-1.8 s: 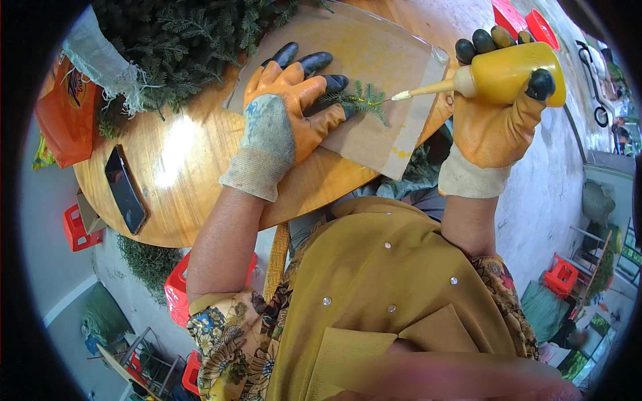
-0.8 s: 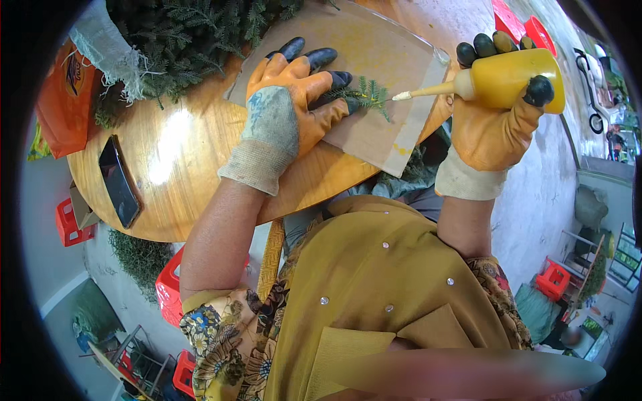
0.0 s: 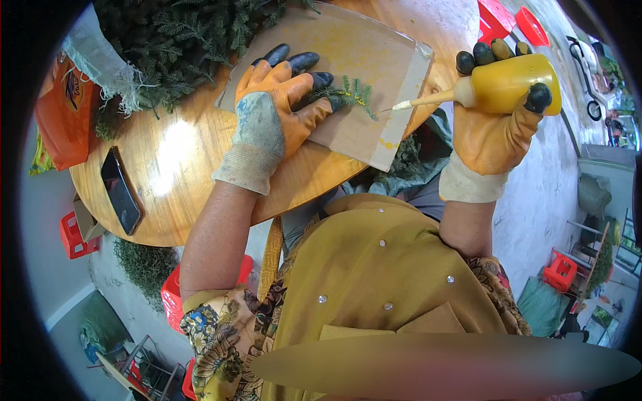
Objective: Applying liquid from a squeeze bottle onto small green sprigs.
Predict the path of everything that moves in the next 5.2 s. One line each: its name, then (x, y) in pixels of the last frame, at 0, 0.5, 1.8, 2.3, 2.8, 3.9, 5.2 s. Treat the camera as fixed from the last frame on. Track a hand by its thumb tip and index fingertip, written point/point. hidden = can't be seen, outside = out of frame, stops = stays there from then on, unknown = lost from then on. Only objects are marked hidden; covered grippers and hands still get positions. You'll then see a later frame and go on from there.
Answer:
yellow squeeze bottle: (507, 85) (574, 148) (548, 152) (535, 134) (532, 131) (535, 126) (543, 129)
small green fir sprig: (348, 96) (411, 140) hidden hidden hidden hidden hidden
small green fir sprig: hidden hidden hidden hidden hidden (323, 104) (420, 174)
left hand: (321, 102)/(316, 82) (391, 149)/(390, 110) outside (292, 18)/outside (272, 27)/(260, 27) (323, 137)/(308, 97) (401, 153)/(408, 156)
right hand: (548, 98)/(520, 48) (604, 178)/(592, 128) (567, 164)/(558, 133) (557, 143)/(544, 115) (553, 137)/(539, 110) (556, 130)/(540, 102) (567, 148)/(547, 110)

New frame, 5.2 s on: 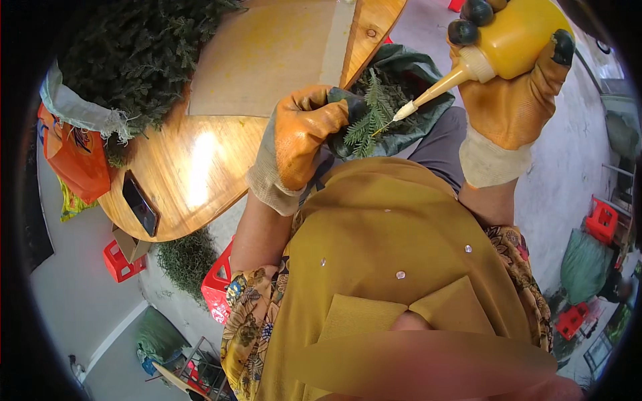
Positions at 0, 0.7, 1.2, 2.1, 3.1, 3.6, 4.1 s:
yellow squeeze bottle: (515, 37) (499, 33) (515, 33) (509, 50) (492, 64) (499, 63) (503, 62)
small green fir sprig: (371, 120) (372, 124) (368, 148) (383, 158) stops
left hand: (342, 104)/(353, 106) (339, 109)/(352, 109) (341, 129)/(353, 116) (360, 136)/(370, 130) (372, 141)/(377, 125) (367, 145)/(379, 131) (371, 145)/(379, 134)
right hand: (549, 49)/(514, 15) (526, 37)/(503, 3) (531, 30)/(507, 8) (545, 56)/(511, 21) (512, 67)/(490, 34) (521, 64)/(505, 34) (523, 72)/(507, 42)

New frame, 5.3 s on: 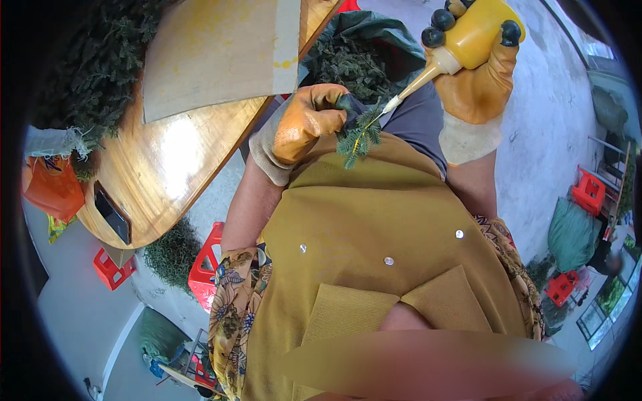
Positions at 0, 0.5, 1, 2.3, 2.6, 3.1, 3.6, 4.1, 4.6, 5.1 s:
yellow squeeze bottle: (478, 36) (486, 34) (488, 37) (489, 40) (487, 39) (485, 38) (479, 30) (491, 24) (566, 53) (572, 49)
small green fir sprig: hidden hidden hidden hidden hidden (174, 4) (176, 43) (260, 75) (331, 78) (341, 92)
left hand: (344, 113)/(354, 109) (342, 113)/(352, 106) (342, 116)/(354, 96) (245, 89)/(239, 76) outside/(137, 10) (164, 16)/(165, 1) (175, 61)/(154, 36) (264, 125)/(266, 51) (348, 98)/(339, 48) (363, 98)/(350, 78)
right hand: (496, 36)/(473, 8) (503, 37)/(483, 13) (514, 44)/(492, 11) (518, 41)/(490, 16) (514, 38)/(486, 14) (511, 35)/(483, 15) (504, 23)/(474, 6) (527, 27)/outside (610, 121)/(586, 36) unknown

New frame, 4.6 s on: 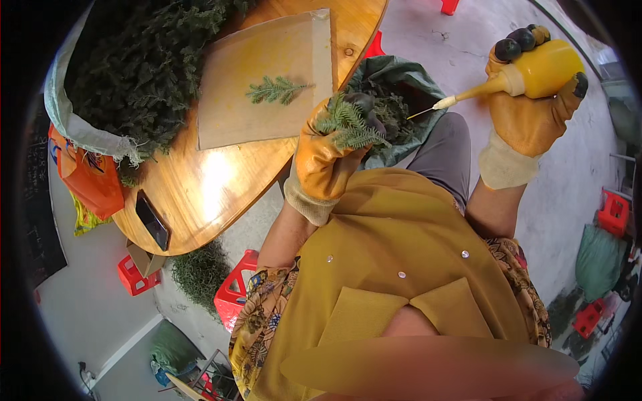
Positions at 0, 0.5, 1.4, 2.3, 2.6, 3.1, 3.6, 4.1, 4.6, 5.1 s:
yellow squeeze bottle: (542, 70) (547, 64) (511, 50) (531, 63) (517, 57) (521, 56) (533, 63) (540, 69) (563, 85) (550, 78)
small green fir sprig: (351, 123) (360, 135) (364, 124) (362, 123) (360, 125) (358, 134) (362, 137) (367, 135) (385, 135) hidden
left hand: (365, 140)/(356, 99) (377, 139)/(365, 124) (369, 132)/(376, 109) (369, 121)/(371, 107) (365, 126)/(372, 108) (368, 123)/(362, 112) (354, 129)/(358, 117) (365, 126)/(363, 117) (397, 135)/(392, 113) (357, 120)/(358, 114)
right hand: (592, 122)/(558, 45) (591, 87)/(550, 26) (559, 107)/(557, 35) (603, 119)/(540, 18) (570, 94)/(559, 31) (566, 78)/(539, 24) (587, 97)/(540, 24) (586, 96)/(544, 35) (607, 133)/(588, 72) (591, 106)/(563, 57)

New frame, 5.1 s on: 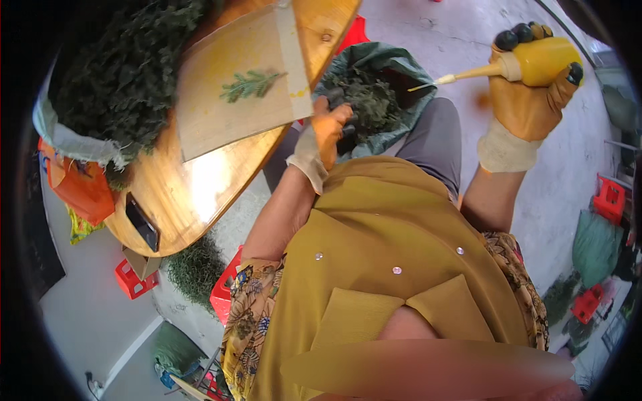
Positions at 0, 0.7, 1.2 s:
yellow squeeze bottle: (543, 62) (523, 58) (545, 49)
small green fir sprig: (251, 85) (261, 83) (334, 86)
left hand: (342, 108)/(343, 102) (243, 104)/(236, 76) (308, 107)/(302, 86)
right hand: (587, 92)/(556, 41) (562, 70)/(523, 25) (597, 85)/(553, 14)

